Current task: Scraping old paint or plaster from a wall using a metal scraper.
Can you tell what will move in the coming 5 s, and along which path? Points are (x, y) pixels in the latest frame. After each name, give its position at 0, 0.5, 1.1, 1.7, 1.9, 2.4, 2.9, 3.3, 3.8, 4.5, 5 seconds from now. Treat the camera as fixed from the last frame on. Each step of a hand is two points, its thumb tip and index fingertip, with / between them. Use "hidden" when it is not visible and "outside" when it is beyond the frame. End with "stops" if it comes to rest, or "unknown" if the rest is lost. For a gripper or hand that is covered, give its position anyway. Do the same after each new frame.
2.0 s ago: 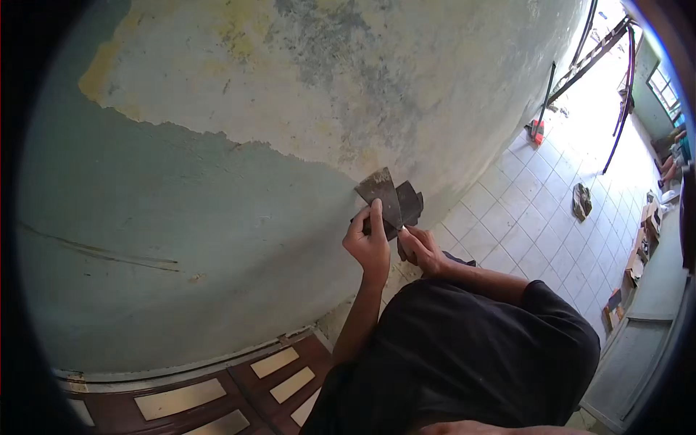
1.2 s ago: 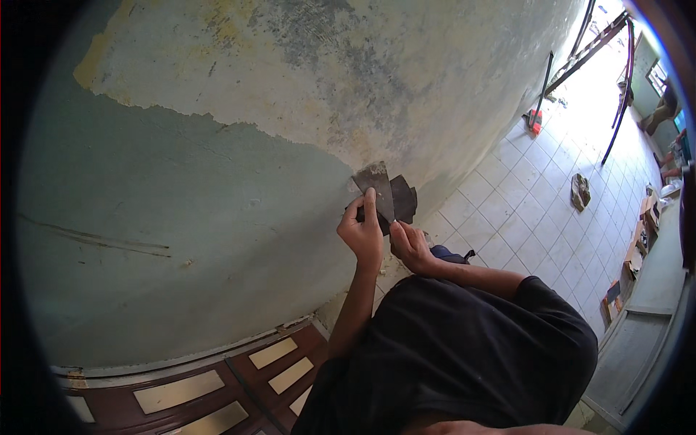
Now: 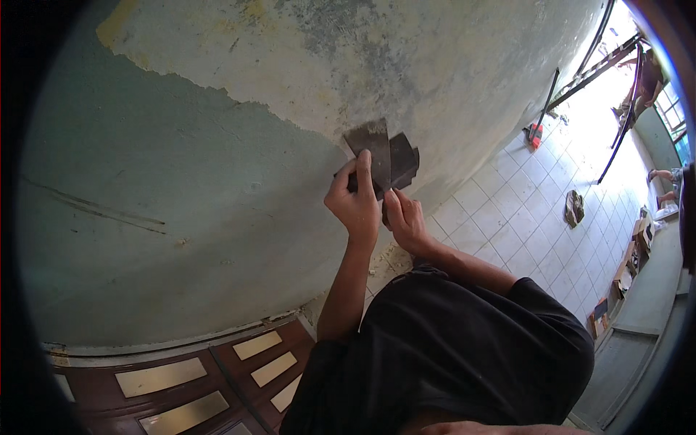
metal paint scraper: (375, 156) (372, 197) (371, 173) (368, 166) (374, 182) (364, 163) (391, 207) (416, 213) (407, 210) (400, 182) (395, 185)
black sandpaper sheet: (397, 164) (391, 204) (392, 180) (392, 174) (395, 189) (389, 173) (395, 231) (395, 242) (404, 234) (413, 207) (408, 209)
left hand: (362, 156)/(363, 159) (362, 199)/(363, 202) (359, 176)/(359, 180) (355, 169)/(357, 175) (363, 183)/(364, 188) (353, 169)/(353, 177) (384, 206)/(379, 217) (379, 218)/(373, 223) (390, 226)/(385, 220) (395, 188)/(397, 191) (389, 189)/(396, 203)
right hand: (388, 193)/(387, 208) (386, 228)/(389, 236) (384, 211)/(387, 221) (383, 204)/(389, 216) (390, 214)/(397, 222) (383, 202)/(392, 212) (409, 233)/(411, 253) (440, 233)/(444, 227) (429, 206)/(429, 210) (428, 185)/(420, 182) (422, 186)/(416, 188)

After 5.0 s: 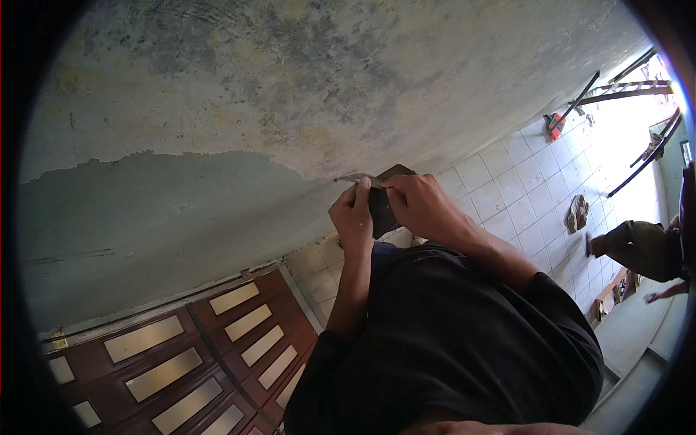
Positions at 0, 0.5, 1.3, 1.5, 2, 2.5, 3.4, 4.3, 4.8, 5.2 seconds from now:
black sandpaper sheet: (383, 208) (381, 201) (376, 203) (392, 180) (392, 186) (397, 188) (393, 191) (395, 194) stops
left hand: (364, 181)/(371, 197) (362, 183)/(371, 198) (356, 185)/(366, 199) (359, 183)/(368, 196) (358, 191)/(362, 203) (360, 190)/(365, 204) (359, 192)/(364, 204) (361, 193)/(365, 206) stops
right hand: (398, 193)/(392, 191) (390, 195)/(385, 193) (377, 200)/(379, 202) (376, 202)/(380, 203) (369, 210)/(376, 214) (370, 213)/(376, 212) (363, 215)/(370, 213) stops

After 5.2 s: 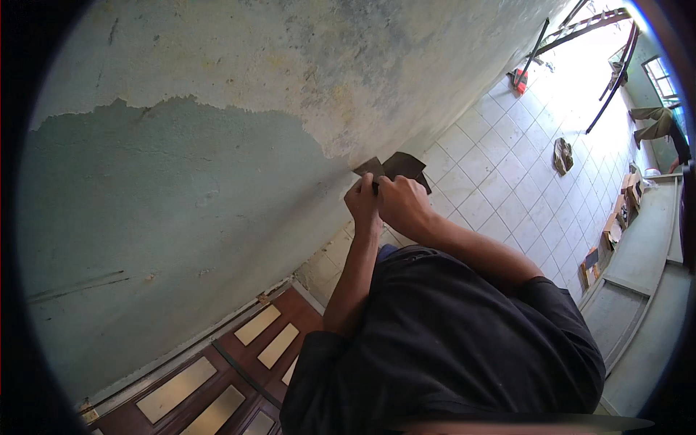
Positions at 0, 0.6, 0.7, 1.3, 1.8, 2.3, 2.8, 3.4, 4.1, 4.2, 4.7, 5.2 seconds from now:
metal paint scraper: (373, 169) (372, 165) (370, 171) (367, 174) (376, 175) (366, 165) (354, 139) (353, 138) (354, 132) (354, 128) (357, 134) (353, 130)
black sandpaper sheet: (400, 169) (400, 165) (397, 170) (393, 172) (399, 177) (388, 171) (343, 179) (365, 154) (379, 136) (380, 132) stops
left hand: (368, 172)/(374, 187) (368, 172)/(376, 187) (367, 173)/(374, 187) (365, 175)/(372, 190) (369, 178)/(374, 197) (353, 180)/(348, 173) (327, 170)/(296, 156) (343, 148)/(344, 148) (343, 146)/(348, 146) (341, 144)/(347, 143) (342, 145)/(346, 145) (342, 147)/(350, 150)
right hand: (381, 191)/(387, 190) (383, 192)/(387, 190) (379, 192)/(384, 191) (379, 197)/(382, 192) (393, 205)/(396, 196) (391, 211)/(394, 194) (382, 185)/(379, 147) (375, 190)/(375, 151) (379, 186)/(379, 148) (378, 186)/(378, 148) (385, 183)/(383, 144) (387, 183)/(387, 145)

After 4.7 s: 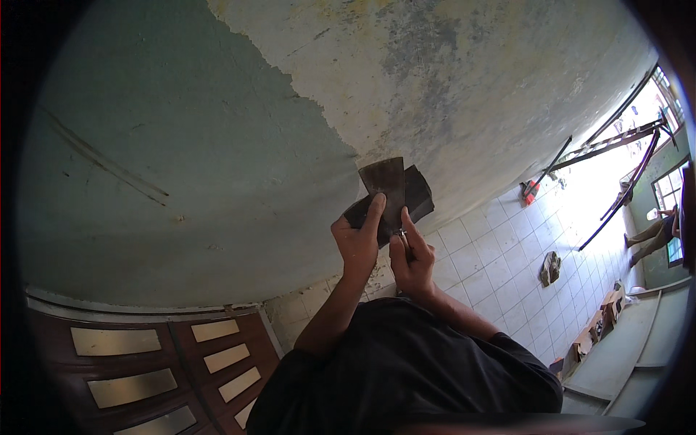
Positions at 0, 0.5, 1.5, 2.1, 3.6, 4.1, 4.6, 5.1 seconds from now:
metal paint scraper: (389, 191) (388, 187) (381, 212) (383, 208) (376, 212) (372, 201) (372, 206) (368, 193)
black sandpaper sheet: (408, 199) (410, 196) (394, 216) (396, 213) (393, 218) (390, 208) (393, 210) (391, 197)
left hand: (377, 195)/(378, 197) (376, 197)/(380, 202) (372, 217)/(373, 217) (374, 213)/(375, 213) (367, 210)/(368, 212) (364, 204)/(364, 205) (361, 204)/(362, 208) (357, 198)/(359, 200)
right hand: (396, 237)/(405, 206) (398, 237)/(409, 207) (380, 255)/(382, 255) (386, 245)/(384, 252) (380, 242)/(381, 250) (381, 238)/(381, 251) (380, 237)/(381, 250) (380, 232)/(384, 246)

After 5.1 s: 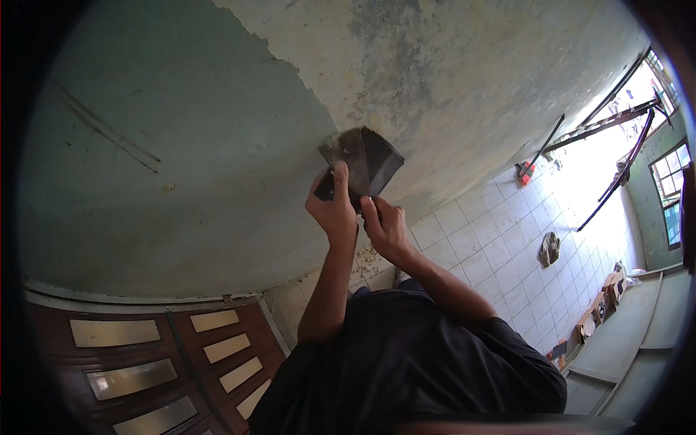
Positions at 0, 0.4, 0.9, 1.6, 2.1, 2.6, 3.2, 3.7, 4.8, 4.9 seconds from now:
metal paint scraper: (351, 163) (349, 164) (345, 151) (335, 131) (340, 139) (305, 91) (358, 174) (361, 197) (365, 205) (364, 202)
black sandpaper sheet: (374, 165) (373, 164) (372, 150) (368, 127) (373, 140) (351, 85) (378, 177) (376, 201) (377, 201) (378, 196)
left hand: (340, 167)/(343, 170) (336, 165)/(343, 172) (333, 155)/(338, 160) (325, 140)/(331, 146) (321, 137)/(330, 144) (288, 98)/(309, 105) (345, 172)/(349, 181) (353, 197)/(356, 203) stops
right hand: (366, 201)/(372, 217) (365, 202)/(372, 215) (364, 191)/(375, 203) (361, 182)/(368, 198) (364, 180)/(376, 199) (343, 149)/(362, 171) (372, 214)/(368, 232) (366, 227)/(369, 238) (371, 231)/(376, 237) (371, 230)/(375, 234)

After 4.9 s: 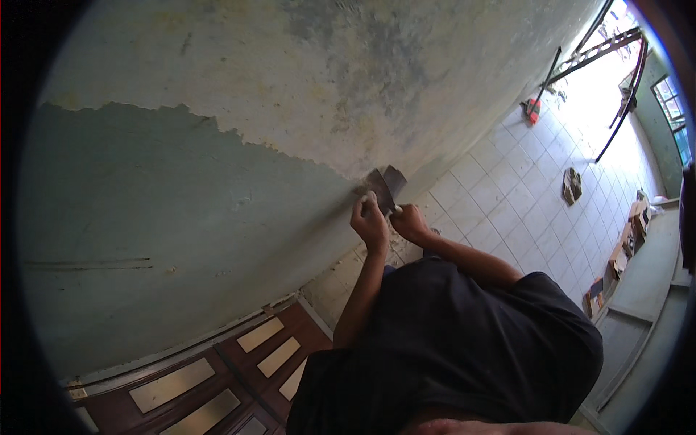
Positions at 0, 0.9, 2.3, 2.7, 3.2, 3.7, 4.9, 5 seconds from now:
metal paint scraper: (380, 191) (378, 198) (380, 188) (386, 189) (387, 192) (383, 187) (376, 187) (365, 181)
black sandpaper sheet: (393, 184) (392, 194) (399, 183) (404, 186) (406, 191) (402, 185) (397, 183) (390, 181)
left hand: (371, 196)/(374, 200) (369, 199)/(374, 207) (373, 189)/(379, 196) (378, 189)/(381, 200) (379, 191)/(382, 202) (374, 187)/(379, 197) (367, 188)/(371, 193) (360, 186)/(365, 191)

